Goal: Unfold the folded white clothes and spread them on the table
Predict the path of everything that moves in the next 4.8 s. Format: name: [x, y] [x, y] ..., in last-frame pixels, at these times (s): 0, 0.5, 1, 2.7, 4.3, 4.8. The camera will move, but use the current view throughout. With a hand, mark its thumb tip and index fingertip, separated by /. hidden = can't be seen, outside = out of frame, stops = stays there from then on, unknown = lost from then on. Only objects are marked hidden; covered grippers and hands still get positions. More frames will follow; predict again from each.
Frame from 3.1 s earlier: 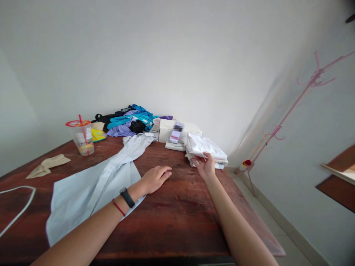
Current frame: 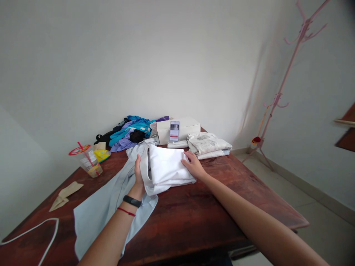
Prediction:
right hand: [181, 161]/[182, 154] [176, 194]/[168, 164] [174, 179]/[169, 165] [173, 179]/[169, 167] [176, 173]/[170, 168] [176, 173]/[170, 168]

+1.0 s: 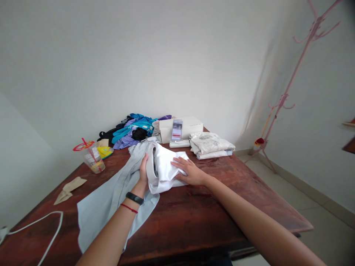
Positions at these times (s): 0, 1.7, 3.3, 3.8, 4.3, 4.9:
right hand: [175, 178]/[171, 163] [174, 177]/[171, 166] [178, 172]/[172, 167] [178, 172]/[172, 166] [179, 164]/[179, 165] [179, 165]/[179, 166]

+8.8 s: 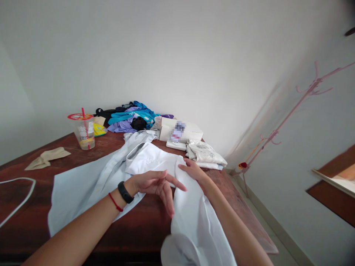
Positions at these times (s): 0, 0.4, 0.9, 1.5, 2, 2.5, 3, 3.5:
white collared shirt: [186, 194] [185, 191] [185, 186] [179, 186] [178, 194] [167, 191] [168, 195] [169, 191]
left hand: [169, 170]/[185, 196] [171, 173]/[171, 169] [172, 173]/[172, 166] [160, 150]/[159, 144] unknown
right hand: [178, 166]/[178, 164] [179, 165]/[177, 164] [188, 156]/[189, 161] [170, 203]/[174, 202] [170, 185]/[167, 191] [166, 183]/[166, 167] [170, 179]/[168, 170] [195, 159]/[193, 162]

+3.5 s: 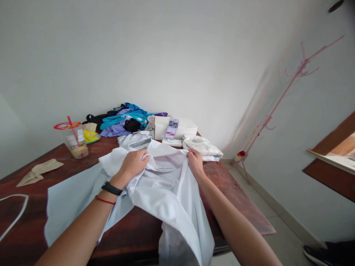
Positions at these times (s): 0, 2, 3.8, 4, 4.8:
white collared shirt: [166, 188] [162, 185] [149, 188] [153, 200] [159, 191]
left hand: [146, 156]/[147, 157] [101, 136]/[104, 137] [127, 134]/[133, 134] [174, 189]/[180, 167] [183, 217]/[191, 198]
right hand: [189, 154]/[187, 157] [186, 152]/[184, 153] [165, 176]/[168, 164] [170, 166]/[168, 169] unknown

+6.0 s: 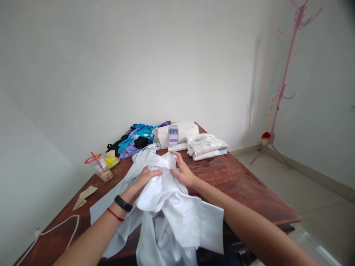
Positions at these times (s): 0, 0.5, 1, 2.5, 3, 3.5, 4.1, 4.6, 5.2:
white collared shirt: [169, 201] [112, 183] [129, 202] [115, 201] stops
left hand: [163, 173]/[164, 167] [102, 141]/[96, 128] [151, 161]/[145, 156] unknown
right hand: [170, 172]/[169, 154] [164, 181]/[163, 170] [166, 189]/[165, 180] [168, 187]/[166, 181] [168, 187]/[165, 181] [170, 188]/[169, 186] [196, 146]/[197, 144] unknown

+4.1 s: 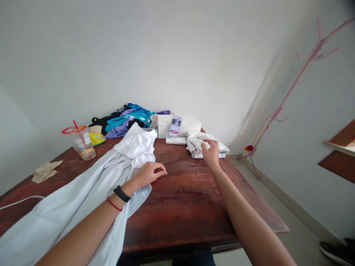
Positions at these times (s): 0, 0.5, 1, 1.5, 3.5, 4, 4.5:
cream animal-print garment: [206, 144] [206, 144] [205, 142] [204, 142] [167, 181] [161, 179] [157, 177]
left hand: [167, 172]/[166, 174] [166, 172]/[165, 174] [166, 172]/[165, 174] [166, 173]/[166, 174] [158, 157]/[162, 151] unknown

